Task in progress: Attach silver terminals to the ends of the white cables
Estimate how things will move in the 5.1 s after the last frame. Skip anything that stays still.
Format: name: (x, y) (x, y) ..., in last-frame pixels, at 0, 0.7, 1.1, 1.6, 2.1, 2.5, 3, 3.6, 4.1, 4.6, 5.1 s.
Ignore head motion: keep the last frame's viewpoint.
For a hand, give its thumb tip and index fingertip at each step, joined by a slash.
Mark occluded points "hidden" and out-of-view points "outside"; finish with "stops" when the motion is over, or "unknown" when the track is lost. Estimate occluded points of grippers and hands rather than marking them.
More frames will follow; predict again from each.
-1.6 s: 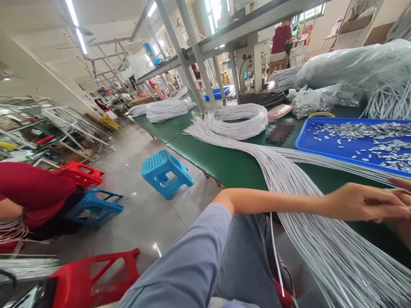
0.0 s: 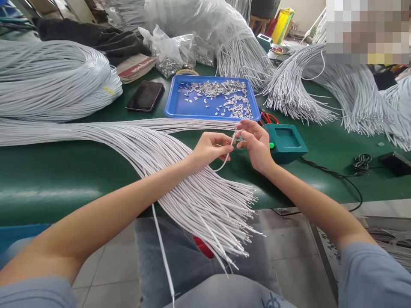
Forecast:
left hand: (238, 150)/(235, 146) (244, 153)/(237, 150) (244, 149)/(236, 147) (244, 147)/(234, 146) (243, 148)/(234, 147) (244, 149)/(233, 148) (244, 148)/(236, 148) (240, 145)/(235, 148) (242, 146)/(234, 147) (231, 141)/(231, 148) (238, 143)/(235, 143)
right hand: (240, 133)/(240, 123) (232, 138)/(245, 137) (231, 138)/(241, 138) (231, 141)/(231, 129) (231, 142)/(231, 136) (235, 137)/(235, 139) (235, 135)/(239, 130) (242, 130)/(236, 125) (233, 136)/(232, 125) (232, 142)/(226, 135) (233, 142)/(228, 129)

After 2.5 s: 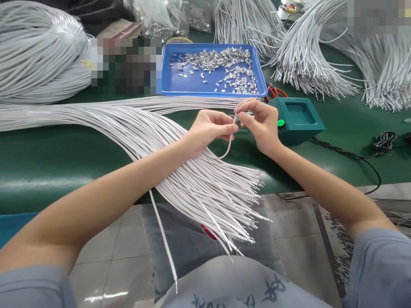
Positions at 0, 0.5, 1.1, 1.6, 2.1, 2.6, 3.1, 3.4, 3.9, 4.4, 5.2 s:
white cable: (229, 150) (228, 149) (227, 149) (229, 147) (220, 144) (225, 149) stops
left hand: (247, 128)/(234, 128) (247, 125)/(237, 128) (243, 122)/(236, 127) (245, 124)/(236, 127) (231, 119)/(232, 128) (240, 121)/(236, 121) (236, 123)/(233, 127) (236, 124)/(233, 125) (230, 122)/(233, 113) (228, 130)/(231, 117) (229, 129)/(230, 120)
right hand: (236, 112)/(236, 116) (236, 111)/(241, 106) (244, 103)/(237, 98) (234, 113)/(232, 100) (233, 121)/(226, 112) (234, 120)/(228, 105) (236, 118)/(228, 117) (237, 116)/(232, 121) (243, 108)/(240, 106) (254, 122)/(255, 122) (248, 123)/(250, 125)

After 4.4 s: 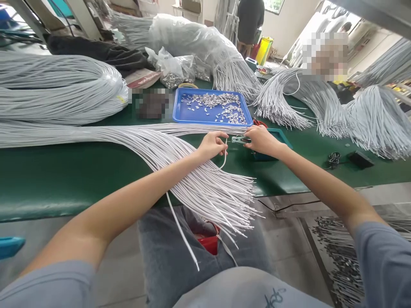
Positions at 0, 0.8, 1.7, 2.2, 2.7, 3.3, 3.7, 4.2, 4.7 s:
white cable: (225, 160) (225, 160) (243, 171) hidden hidden (238, 164) stops
white cable: hidden hidden hidden hidden (199, 133) (234, 153) (229, 140) (224, 155) (225, 158)
left hand: (228, 149)/(230, 139) (228, 148)/(228, 142) (237, 171)/(239, 173) (216, 130)/(214, 131) (194, 132)/(193, 134) (233, 153)/(227, 161) (235, 142)/(231, 145) (237, 145)/(232, 150) (240, 147)/(232, 149)
right hand: (246, 143)/(246, 143) (242, 144)/(243, 146) (243, 126)/(236, 127) (222, 160)/(215, 164) (221, 162)/(213, 166) (217, 160)/(216, 166) (239, 134)/(234, 128) (231, 139)/(232, 128) (229, 139)/(229, 135)

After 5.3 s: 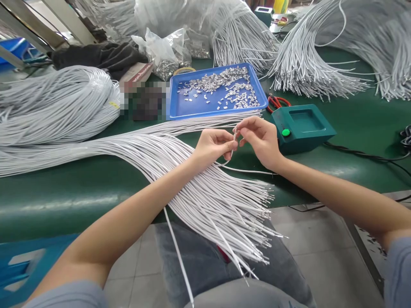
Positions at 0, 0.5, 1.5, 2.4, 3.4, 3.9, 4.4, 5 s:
left hand: (247, 145)/(236, 147) (248, 145)/(238, 147) (247, 143)/(237, 145) (248, 146)/(239, 145) (243, 136)/(237, 139) (246, 141)/(241, 146) (244, 135)/(238, 142) (246, 145)/(241, 145)
right hand: (238, 130)/(239, 131) (236, 131)/(239, 121) (241, 129)/(238, 117) (235, 129)/(241, 120) (238, 131)/(239, 122) (233, 137)/(231, 124) (239, 133)/(236, 131) (234, 132)/(235, 120)

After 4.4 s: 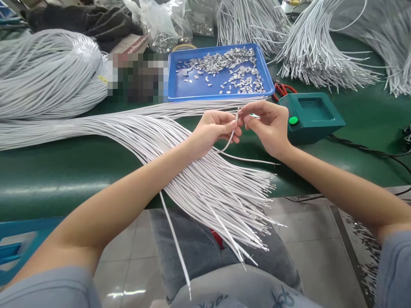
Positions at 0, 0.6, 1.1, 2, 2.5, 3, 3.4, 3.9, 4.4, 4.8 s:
left hand: (248, 120)/(241, 128) (251, 130)/(243, 131) (250, 127)/(245, 132) (247, 129)/(242, 133) (250, 128)/(246, 132) (248, 124)/(240, 131) (248, 126)/(238, 128) (242, 123)/(240, 129) (236, 120)/(236, 123) (239, 127)/(237, 130)
right hand: (243, 118)/(240, 115) (238, 116)/(239, 104) (239, 115)/(238, 106) (235, 120)/(238, 100) (244, 122)/(245, 107) (235, 117)/(240, 124) (234, 124)/(236, 126) (242, 119)/(250, 127) (244, 116)/(235, 106) (237, 117)/(234, 122)

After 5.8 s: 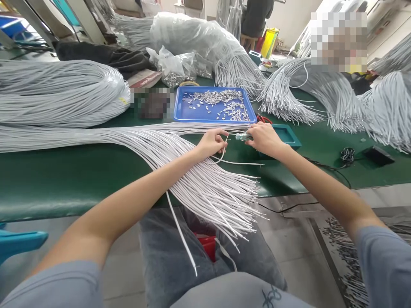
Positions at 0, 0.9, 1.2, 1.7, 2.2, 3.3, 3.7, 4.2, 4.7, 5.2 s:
white cable: (223, 154) (226, 155) (226, 156) (227, 157) (233, 158) hidden hidden hidden (236, 167) (236, 167)
white cable: hidden hidden hidden hidden hidden (207, 134) (208, 130) (242, 178) (226, 155) (227, 155)
left hand: (227, 145)/(230, 137) (232, 147)/(230, 139) (231, 146)/(229, 139) (232, 147)/(230, 140) (240, 156)/(242, 152) (198, 133)/(201, 136) (198, 128)/(203, 128) (247, 181)/(242, 184) (238, 136)/(231, 141) (239, 138)/(233, 142)
right hand: (247, 141)/(247, 137) (242, 144)/(247, 143) (241, 144)/(247, 143) (247, 129)/(247, 132) (249, 123)/(238, 122) (220, 161)/(214, 162) (220, 160)/(214, 163) (220, 160)/(215, 162) (232, 134)/(229, 124) (232, 136)/(231, 129)

